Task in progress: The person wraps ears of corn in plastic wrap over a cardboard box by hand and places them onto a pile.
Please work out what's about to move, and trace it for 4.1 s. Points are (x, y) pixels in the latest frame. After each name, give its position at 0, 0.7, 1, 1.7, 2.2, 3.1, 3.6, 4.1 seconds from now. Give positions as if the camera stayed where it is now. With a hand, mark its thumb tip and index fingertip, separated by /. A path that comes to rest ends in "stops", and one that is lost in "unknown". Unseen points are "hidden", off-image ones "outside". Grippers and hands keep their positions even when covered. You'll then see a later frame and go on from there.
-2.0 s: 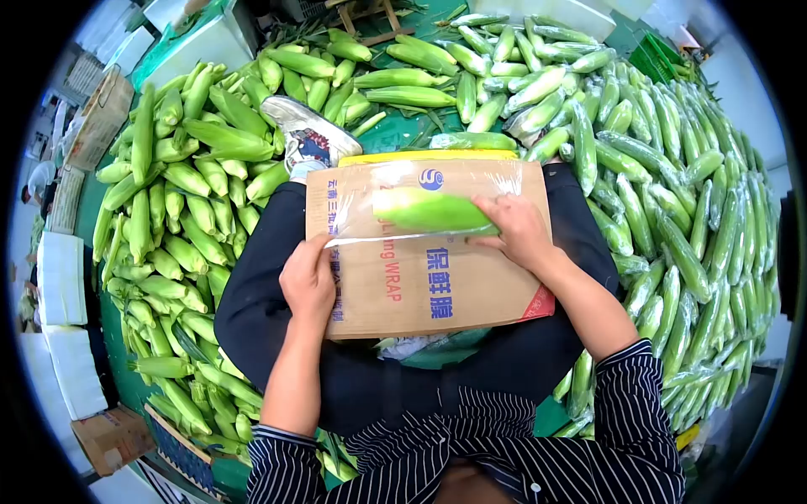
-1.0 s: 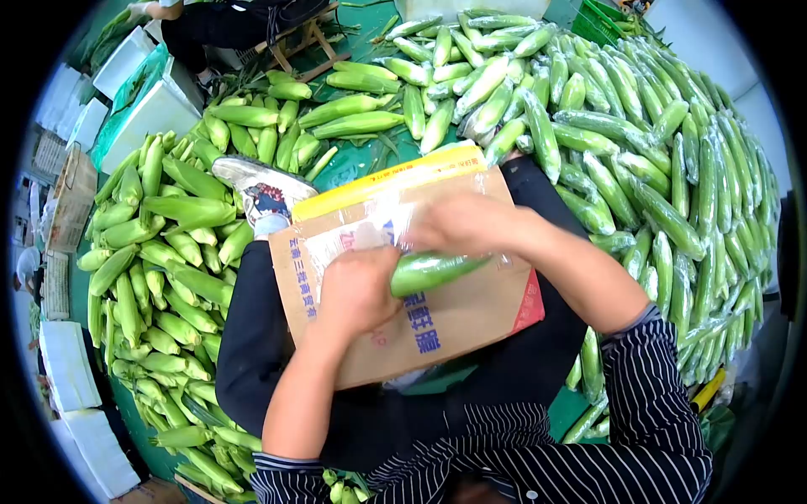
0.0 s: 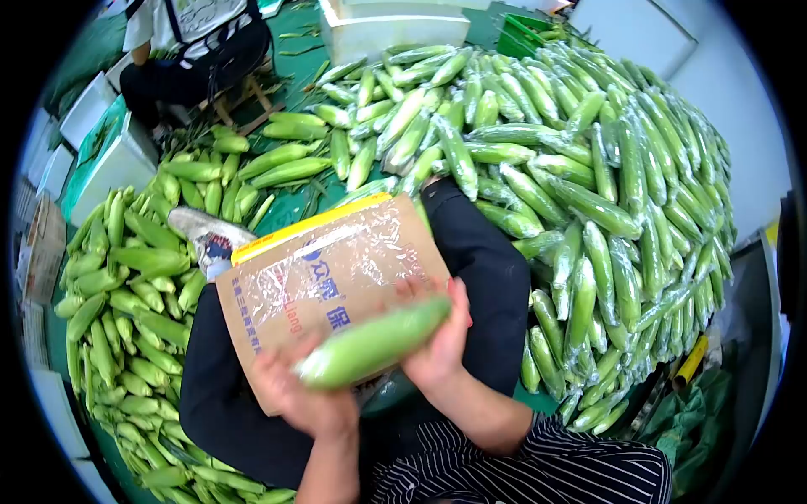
wrapped ear of corn: (368, 190) (350, 203) (366, 131) hidden hidden hidden hidden hidden
ear of corn: (164, 328) (164, 328) (164, 328) (164, 328) (159, 322) (310, 256) (323, 327) (308, 246)
left hand: (290, 359)/(287, 343) (342, 333)/(318, 298) (340, 332)/(317, 296) (320, 354)/(297, 326) (185, 319)/(176, 332) (318, 282)/(290, 236) (243, 362)/(246, 356) (299, 242)/(290, 216)
right hand: (446, 281)/(416, 275) (386, 196)/(373, 189) (406, 141)/(398, 114) (384, 301)/(369, 265) (404, 295)/(390, 254) (340, 269)/(336, 233) (377, 335)/(345, 303) (334, 272)/(337, 232)

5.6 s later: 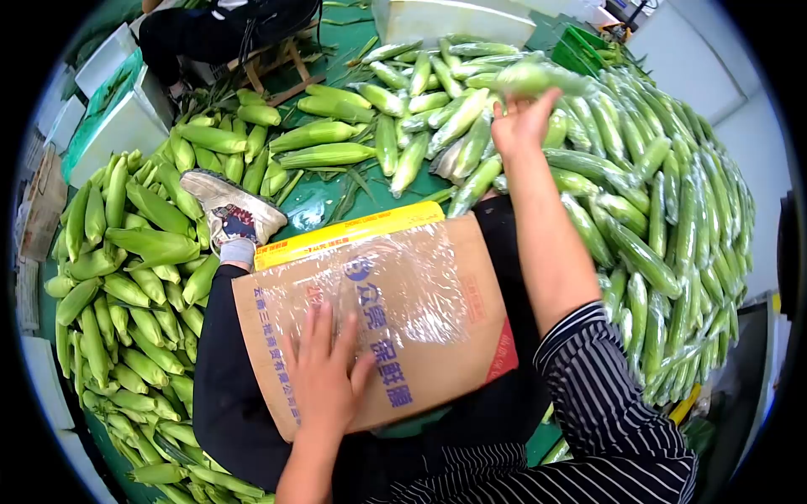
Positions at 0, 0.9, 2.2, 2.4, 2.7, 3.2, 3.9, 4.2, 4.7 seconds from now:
ear of corn: (325, 155) (358, 271) (372, 341) (394, 389) (366, 271) (419, 342) (415, 455) (504, 185) hidden
flattened cardboard box: (376, 323) (375, 323) (374, 321) (374, 321) (374, 321) (374, 321) (374, 321) (374, 321) (358, 346)
left hand: (381, 367)/(359, 326) (360, 385)/(346, 359) (272, 392)/(273, 379) (376, 404)/(360, 380) (361, 262)/(349, 237) (397, 376)/(392, 342) (338, 454)/(322, 441) (410, 351)/(379, 304) (365, 377)/(334, 338)
right hand: (527, 80)/(500, 85) (405, 290)/(372, 244) (427, 349)/(405, 309) (426, 397)/(406, 352) (375, 298)/(373, 248) (360, 313)/(330, 272) (494, 419)/(468, 399) (497, 175)/(490, 169) (329, 146)/(324, 122)

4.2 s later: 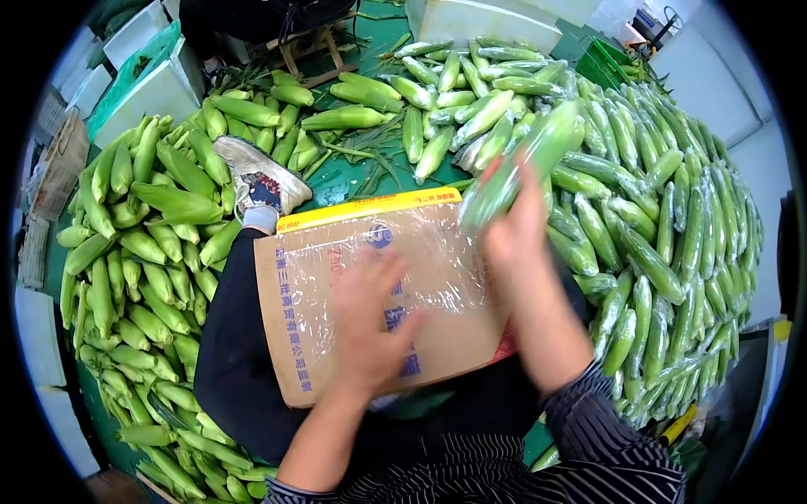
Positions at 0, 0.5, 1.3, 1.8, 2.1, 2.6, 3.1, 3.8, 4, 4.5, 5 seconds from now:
ear of corn: (347, 118) (338, 120) (401, 256) (394, 250) (366, 247) (400, 290) (418, 313) (424, 450) (417, 414) hidden hidden
ear of corn: hidden hidden hidden hidden (228, 225) (228, 225) (228, 225) (228, 225) (228, 225) (231, 212) (244, 171)
flattened cardboard box: (385, 300) (369, 319) (389, 294) stops
left hand: (427, 310)/(403, 260) (375, 345)/(349, 304) (424, 279)/(415, 237) (413, 258)/(401, 222) (301, 316)/(297, 302) (377, 256)/(358, 234) (396, 312)/(404, 285) (393, 466)/(379, 432) (334, 457)/(315, 395) (242, 234)/(211, 227) (251, 233)/(219, 207)
right hand: (518, 158)/(511, 154) (358, 130)/(355, 107) (482, 295)/(474, 241) (432, 271)/(436, 226) (414, 263)/(397, 222) (421, 308)/(417, 252) (415, 304)/(425, 279) (460, 469)/(452, 433) (561, 349)/(529, 317) (502, 149)/(498, 136) (489, 338)/(474, 315)

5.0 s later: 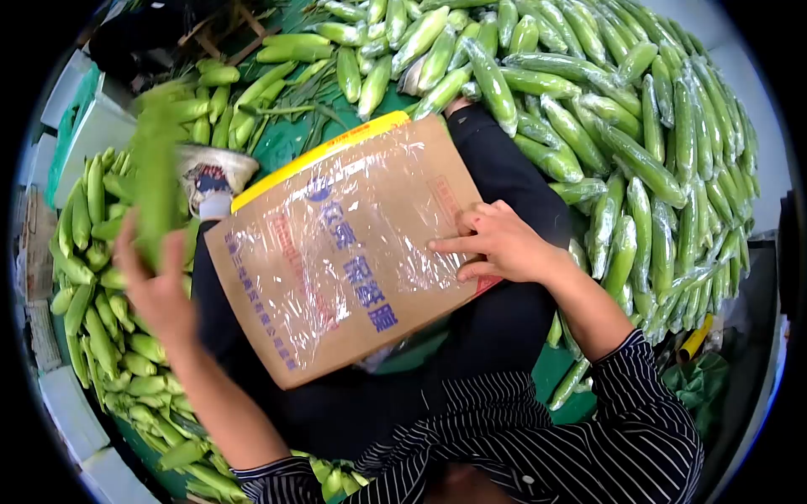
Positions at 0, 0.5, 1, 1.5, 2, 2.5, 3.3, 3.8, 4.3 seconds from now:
ear of corn: (156, 176) (341, 245) (350, 307) (327, 174) (421, 328) (393, 423) hidden hidden hidden
ear of corn: (136, 227) (136, 227) (136, 227) (136, 227) (136, 227) (136, 227) (156, 227) (113, 360) (358, 240)
left hand: (177, 233)/(146, 220) (342, 270)/(311, 228) (294, 361)/(289, 345) (320, 205)/(316, 155) (394, 361)/(382, 327) (366, 462)/(358, 432) (134, 229)/(139, 209) (121, 366)/(134, 372) (334, 276)/(333, 222)
right hand: (463, 272)/(439, 250) (381, 243)/(366, 209) (401, 318)/(365, 282) (334, 201)/(326, 147) (343, 260)/(309, 225) (442, 419)/(435, 387) (486, 203)/(478, 193) (471, 232)/(466, 205) (475, 229)/(473, 216)

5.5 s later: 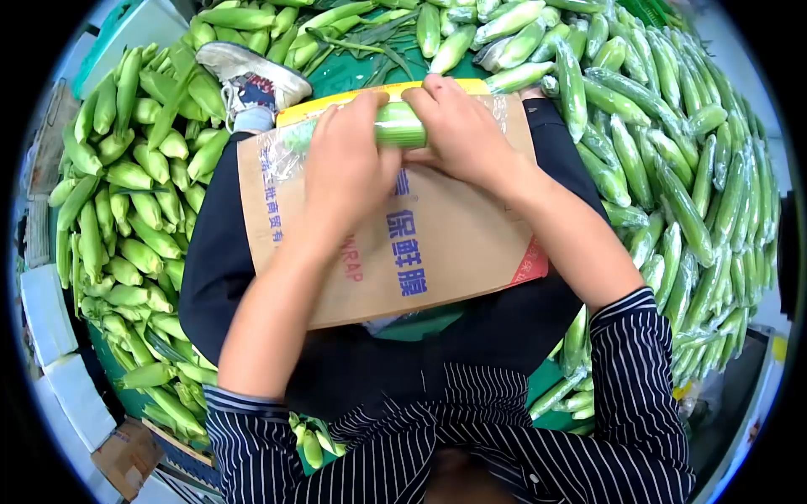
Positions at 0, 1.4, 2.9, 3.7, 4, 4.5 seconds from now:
ear of corn: (397, 126) (588, 44) hidden hidden hidden hidden
ear of corn: hidden hidden (382, 181) (381, 139) (401, 188) (438, 393)
left hand: (386, 142)/(387, 105) (397, 194)/(379, 147) (326, 237)/(307, 204) (377, 94)/(366, 65) (369, 190)/(397, 148) (400, 423)/(397, 391)
right hand: (406, 157)/(410, 96) (621, 35)/(591, 24) (424, 206)/(423, 150) (396, 181)/(408, 124) (400, 223)/(411, 164) (409, 303)/(384, 237)

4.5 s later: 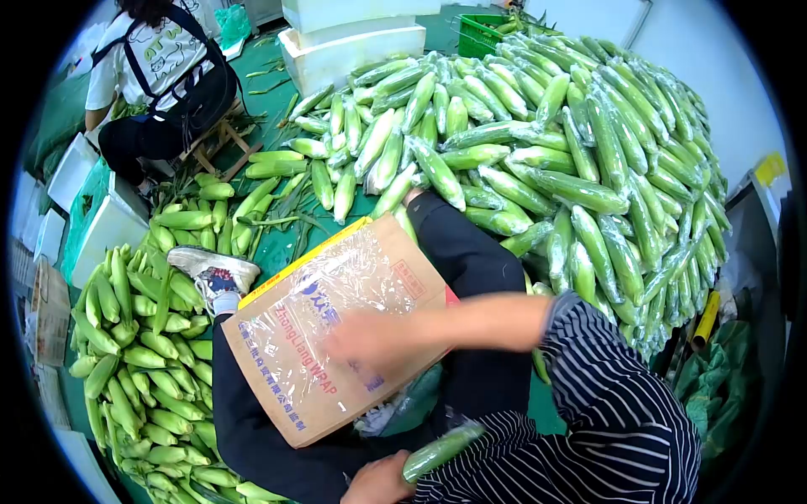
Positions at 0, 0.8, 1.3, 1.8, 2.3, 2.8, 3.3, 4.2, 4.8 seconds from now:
ear of corn: (439, 452) outside (367, 174) hidden hidden hidden hidden hidden hidden
ear of corn: hidden hidden hidden (180, 286) (164, 294) (338, 301) (311, 304) (313, 310) (438, 452)
left hand: (417, 486)/(405, 463) outside (269, 359)/(248, 338) (193, 284)/(170, 296) (174, 326)/(152, 300) (335, 331)/(319, 289) (268, 365)/(264, 357) (296, 323)/(298, 289) (412, 485)/(407, 455)
right hand: (365, 389)/(333, 354) outside (359, 218)/(377, 191) (450, 263)/(446, 254) (430, 313)/(407, 282) (402, 274)/(401, 264) (354, 308)/(334, 275) (320, 330)/(314, 293) (366, 389)/(345, 358)

